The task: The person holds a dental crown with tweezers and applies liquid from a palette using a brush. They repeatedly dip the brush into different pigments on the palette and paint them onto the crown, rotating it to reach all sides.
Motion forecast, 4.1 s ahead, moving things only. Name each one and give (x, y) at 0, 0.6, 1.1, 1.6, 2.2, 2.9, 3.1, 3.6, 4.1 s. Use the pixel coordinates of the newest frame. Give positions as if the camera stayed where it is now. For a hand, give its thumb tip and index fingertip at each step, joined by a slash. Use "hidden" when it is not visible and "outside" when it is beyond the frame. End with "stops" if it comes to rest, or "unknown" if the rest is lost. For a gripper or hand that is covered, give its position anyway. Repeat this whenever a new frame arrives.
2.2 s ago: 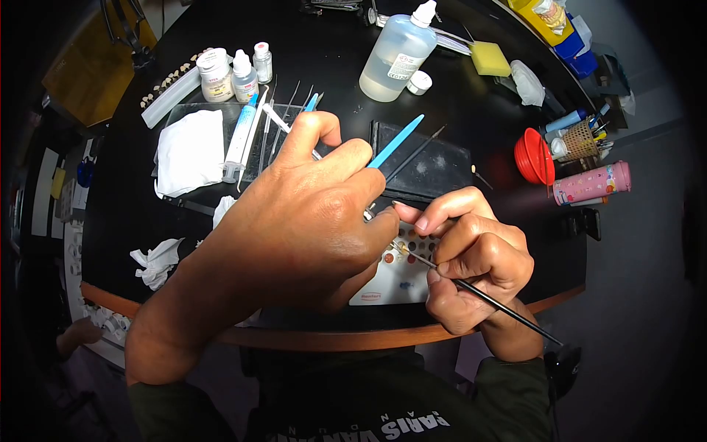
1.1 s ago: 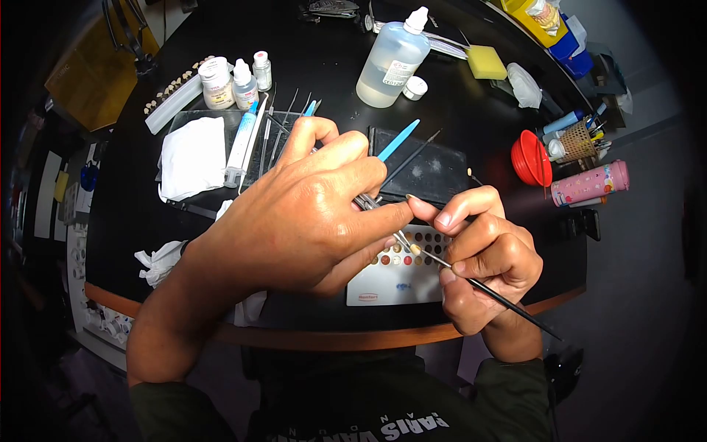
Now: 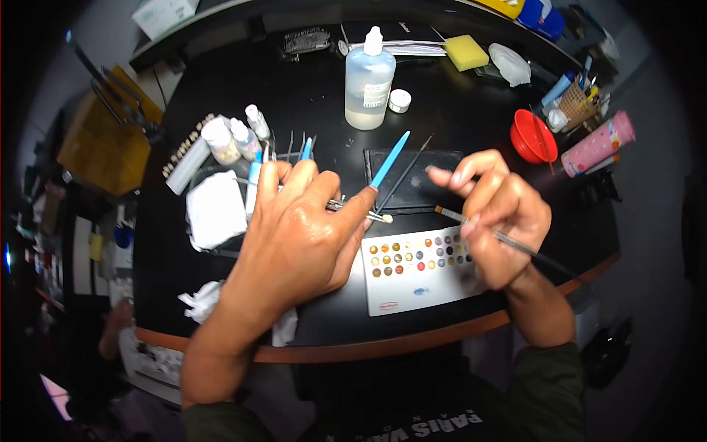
black-handled fine brush: (510, 243) (494, 242) (492, 246) (561, 263) (523, 299) (528, 302) (524, 284) (485, 287) (482, 296)
metal tweezers: (329, 204) (293, 202) (292, 202) (303, 194) (329, 209) (344, 204) (347, 203) (346, 204) (346, 209)
ivory dental crown: (388, 219) (360, 183) (359, 182) (364, 177) (381, 200) (408, 226) (411, 235) (409, 247) (409, 252)
left hand: (358, 223)/(371, 196) (339, 194)/(342, 171) (339, 194)/(340, 171) (342, 191)/(344, 171) (357, 209)/(359, 187) (373, 227)/(386, 209) (379, 234)/(397, 215) (376, 243)/(396, 223) (375, 249)/(393, 231)
right hand: (464, 222)/(476, 227) (451, 212)/(464, 216) (450, 215)/(461, 219) (521, 235)/(531, 236) (486, 289)/(493, 293) (495, 288)/(502, 287) (477, 277)/(481, 268) (440, 265)/(452, 266) (434, 266)/(453, 274)

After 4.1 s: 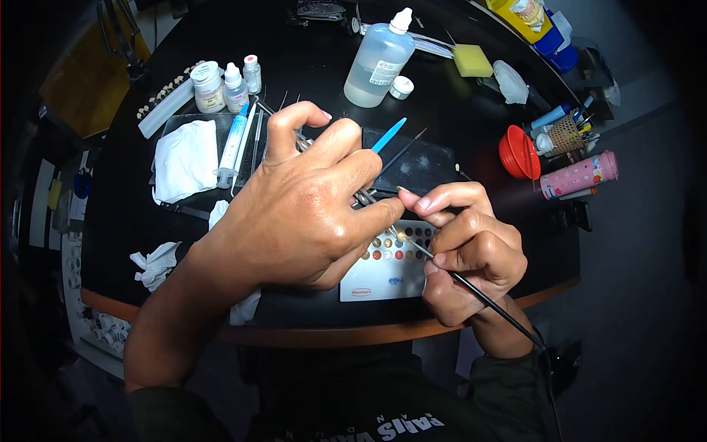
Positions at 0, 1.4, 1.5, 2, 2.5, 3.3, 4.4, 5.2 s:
black-handled fine brush: (475, 291) (476, 298) (476, 298) (473, 295) (477, 294) (481, 297) (491, 290) (478, 296)
right hand: (428, 254)/(448, 265) (430, 263)/(450, 274) (429, 260)/(449, 273) (428, 260)/(448, 272) (432, 261)/(450, 271) (438, 264)/(453, 274) (437, 258)/(456, 268) (429, 269)/(452, 274)

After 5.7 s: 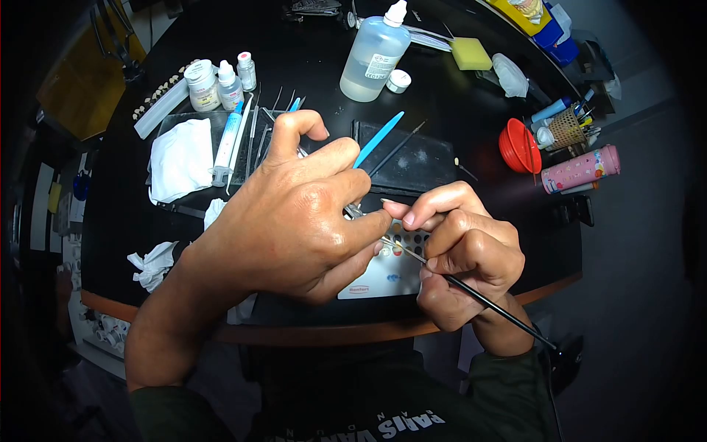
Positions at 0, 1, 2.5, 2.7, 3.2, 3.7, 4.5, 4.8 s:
black-handled fine brush: (474, 294) (483, 293) (487, 300) (489, 298) (480, 298) stops
left hand: (359, 245)/(372, 225) (361, 240)/(382, 218) (364, 239)/(395, 214) (363, 240)/(392, 216) (361, 235)/(381, 217) (360, 236)/(383, 218) stops
right hand: (424, 264)/(447, 270) (432, 259)/(452, 267) (440, 267)/(455, 276) (441, 267)/(457, 275) (429, 260)/(450, 270) stops

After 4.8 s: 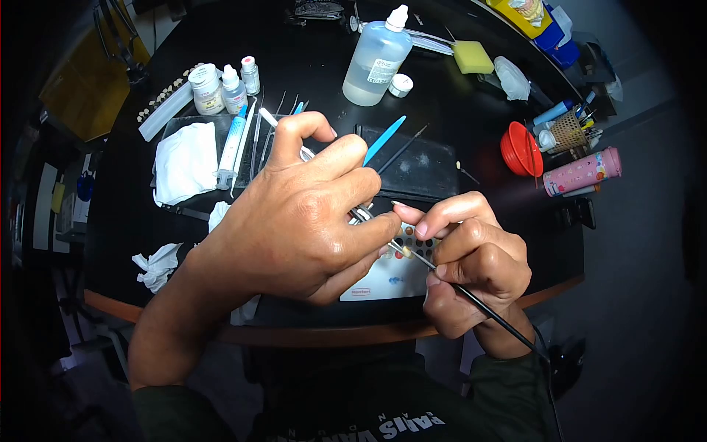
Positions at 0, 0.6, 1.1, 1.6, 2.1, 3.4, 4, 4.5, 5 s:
right hand: (430, 268)/(449, 278) (430, 270)/(450, 280) (433, 272)/(450, 283) (434, 271)/(453, 280) (434, 274)/(453, 281) (440, 277)/(463, 283) (439, 275)/(460, 281) (445, 276)/(462, 279) (429, 273)/(450, 280)

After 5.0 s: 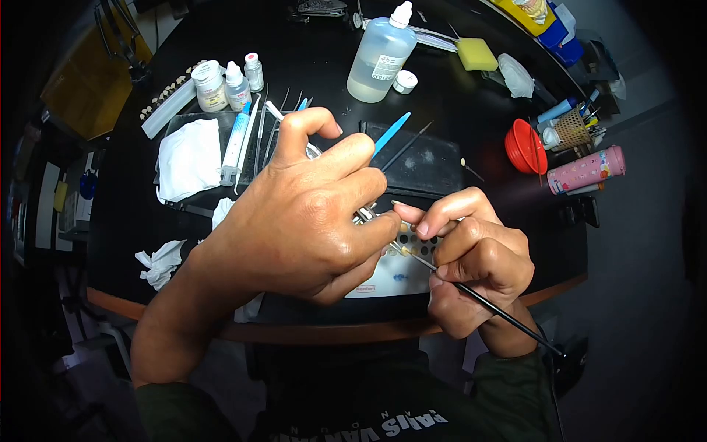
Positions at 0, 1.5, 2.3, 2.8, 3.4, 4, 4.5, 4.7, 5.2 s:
left hand: (365, 242)/(388, 222) (365, 242)/(393, 218) (371, 243)/(404, 218) (373, 242)/(405, 217) (369, 244)/(401, 220) stops
right hand: (434, 270)/(455, 277) (434, 266)/(454, 276) (443, 267)/(460, 275) (446, 269)/(464, 278) (450, 278)/(467, 277) (442, 269)/(461, 282) stops

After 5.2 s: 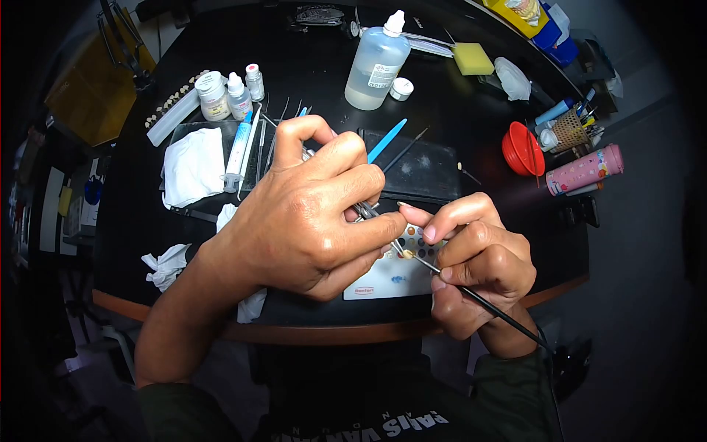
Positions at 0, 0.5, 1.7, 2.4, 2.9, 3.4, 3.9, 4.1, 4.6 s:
left hand: (362, 249)/(393, 222) (363, 248)/(398, 222) (364, 249)/(389, 227) (366, 254)/(383, 230) (365, 256)/(381, 234) (377, 253)/(397, 228) (375, 253)/(395, 228) (376, 254)/(391, 231) (370, 246)/(396, 224)

